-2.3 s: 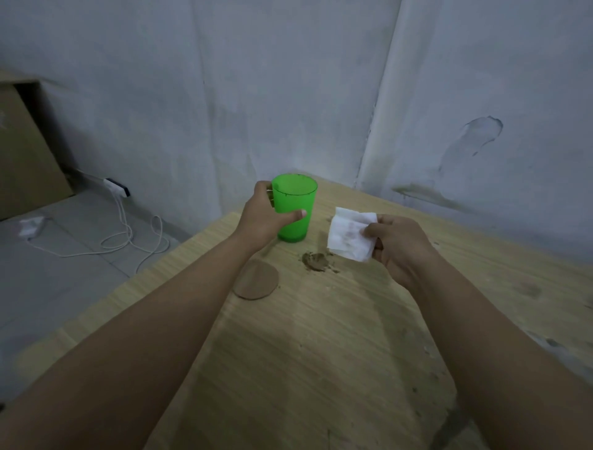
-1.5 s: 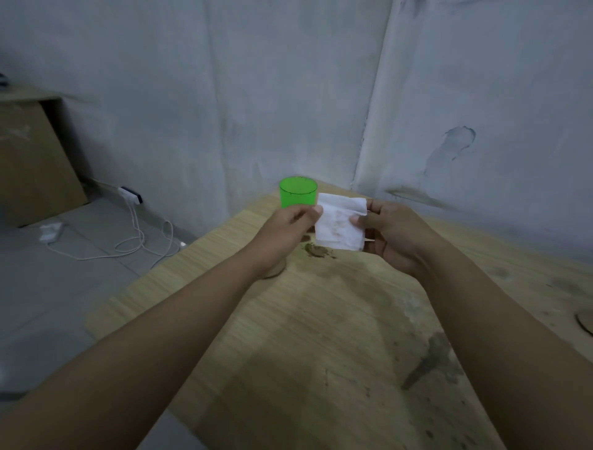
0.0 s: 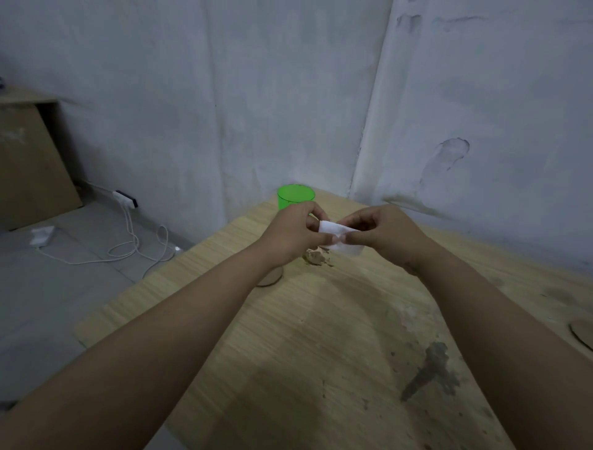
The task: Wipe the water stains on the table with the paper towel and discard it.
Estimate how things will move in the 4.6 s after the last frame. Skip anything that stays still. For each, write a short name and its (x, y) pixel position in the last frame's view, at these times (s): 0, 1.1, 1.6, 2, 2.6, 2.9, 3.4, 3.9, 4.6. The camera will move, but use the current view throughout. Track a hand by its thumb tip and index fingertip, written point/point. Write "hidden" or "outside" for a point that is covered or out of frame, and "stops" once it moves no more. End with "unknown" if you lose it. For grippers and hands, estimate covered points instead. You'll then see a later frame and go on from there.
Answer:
white paper towel: (339, 237) (305, 250) (314, 258) (314, 248) (322, 260) (312, 249) (301, 261) (316, 251) (319, 262)
left hand: (334, 243)/(326, 227) (324, 294)/(302, 261) (325, 298)/(301, 263) (325, 297)/(300, 262) (325, 298)/(301, 261) (327, 298)/(301, 261) (325, 297)/(300, 261) (324, 300)/(306, 265) (324, 301)/(306, 265)
right hand: (343, 237)/(336, 230) (313, 254)/(301, 249) (329, 254)/(316, 255) (317, 251)/(311, 247) (331, 257)/(317, 253) (318, 248)/(310, 244) (305, 262)/(300, 263) (329, 249)/(312, 247) (324, 264)/(314, 263)

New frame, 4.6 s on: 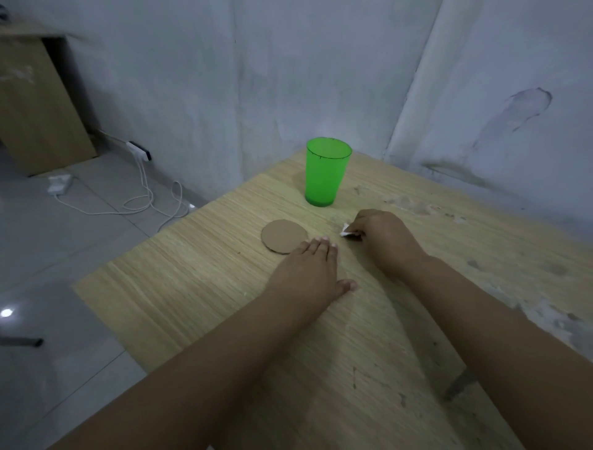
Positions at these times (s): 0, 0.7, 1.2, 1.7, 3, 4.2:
white paper towel: (349, 231) (331, 218) (344, 236) (346, 216) (367, 216) (364, 218)
left hand: (354, 276)/(335, 234) (354, 276)/(334, 234) (353, 276)/(334, 232) (353, 275)/(334, 233) (343, 212)/(359, 211) (362, 219)/(361, 190)
right hand: (355, 234)/(343, 231) (331, 215)/(325, 216) (351, 234)/(337, 234) (350, 216)/(345, 216) (369, 217)/(371, 201) (366, 215)/(357, 206)

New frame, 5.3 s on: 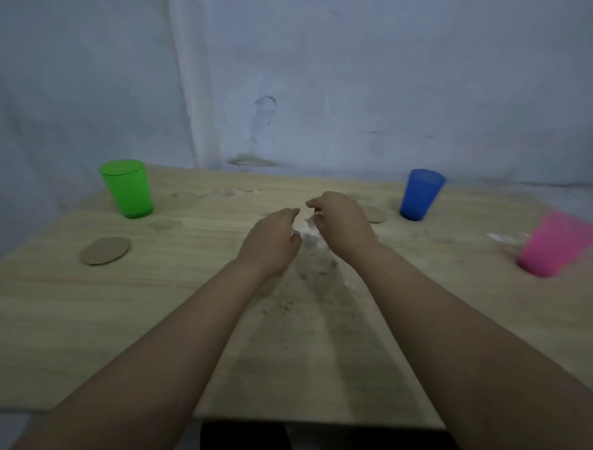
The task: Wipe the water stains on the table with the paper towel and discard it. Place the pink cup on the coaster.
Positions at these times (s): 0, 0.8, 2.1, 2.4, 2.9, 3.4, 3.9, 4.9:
white paper towel: (312, 222) outside hidden hidden hidden hidden hidden hidden
pink plastic cup: (555, 244) (555, 244) (555, 244) (555, 244) (555, 244) (555, 244) (555, 244) outside
round cardboard coaster: hidden (578, 259) (578, 259) (578, 259) (578, 259) (578, 259) (578, 259) (568, 250)
left hand: (295, 229)/(296, 203) outside outside outside (497, 288)/(492, 243) (435, 249)/(431, 222) (538, 272)/(534, 244) (566, 262)/(557, 240)
right hand: (319, 213)/(307, 200) outside outside outside (530, 271)/(525, 252) (455, 238)/(450, 226) (585, 266)/outside outside

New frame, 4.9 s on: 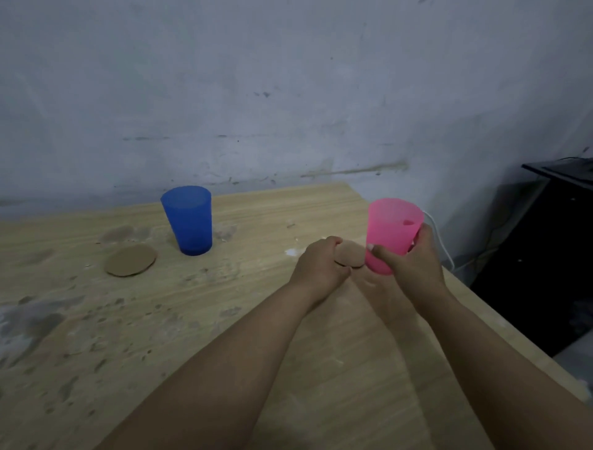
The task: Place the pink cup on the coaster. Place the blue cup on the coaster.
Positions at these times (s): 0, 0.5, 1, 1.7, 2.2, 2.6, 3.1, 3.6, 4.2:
pink plastic cup: (392, 235) (372, 212) (296, 176) (268, 191) stops
blue plastic cup: (190, 220) (190, 220) (190, 220) (190, 220) (190, 220) (190, 220) (190, 220) (194, 219) (116, 199)
round cardboard coaster: (349, 254) (324, 237) (264, 214) (267, 220) stops
round cardboard coaster: (131, 260) (131, 260) (131, 260) (131, 260) (131, 260) (131, 260) (131, 260) (139, 259) (91, 246)
left hand: (348, 269)/(342, 243) (337, 245)/(310, 211) (278, 220)/(246, 193) (271, 238)/(256, 218) (270, 242)/(257, 227) (253, 247)/(246, 220) (123, 275)/(114, 252) (146, 267)/(115, 236) (96, 254)/(51, 217)
right hand: (370, 246)/(403, 219) (353, 221)/(386, 200) (282, 181)/(310, 167) (256, 199)/(277, 182) (258, 207)/(281, 184) (252, 219)/(275, 200) (165, 260)/(198, 225) (162, 228)/(215, 186) (84, 198)/(129, 169)

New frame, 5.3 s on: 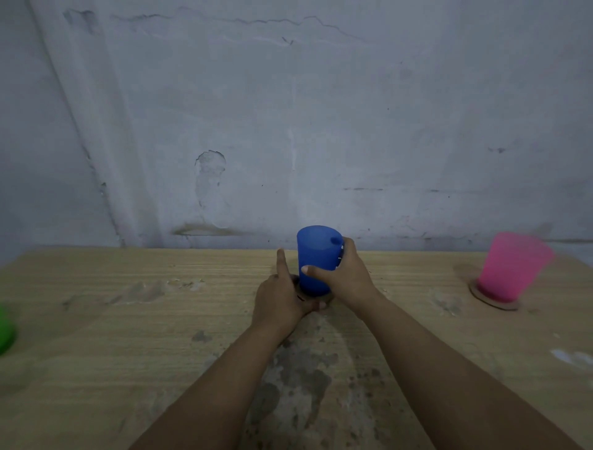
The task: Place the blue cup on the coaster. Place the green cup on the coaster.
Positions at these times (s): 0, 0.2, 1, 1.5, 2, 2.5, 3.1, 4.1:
green plastic cup: (5, 331) (5, 331) (5, 331) (5, 331) outside (144, 266) (189, 251) (177, 261)
round cardboard coaster: hidden hidden outside outside outside (87, 326) (172, 293) (161, 301)
left hand: (330, 301)/(275, 245) (330, 309)/(276, 247) outside/(34, 425) outside outside (111, 338)/(62, 281) (188, 305)/(139, 245) (185, 311)/(121, 246)
right hand: (303, 266)/(331, 236) (302, 271)/(333, 235) outside/(50, 415) outside outside/(2, 269) (98, 283)/(141, 244) (157, 262)/(191, 232) (153, 296)/(197, 248)

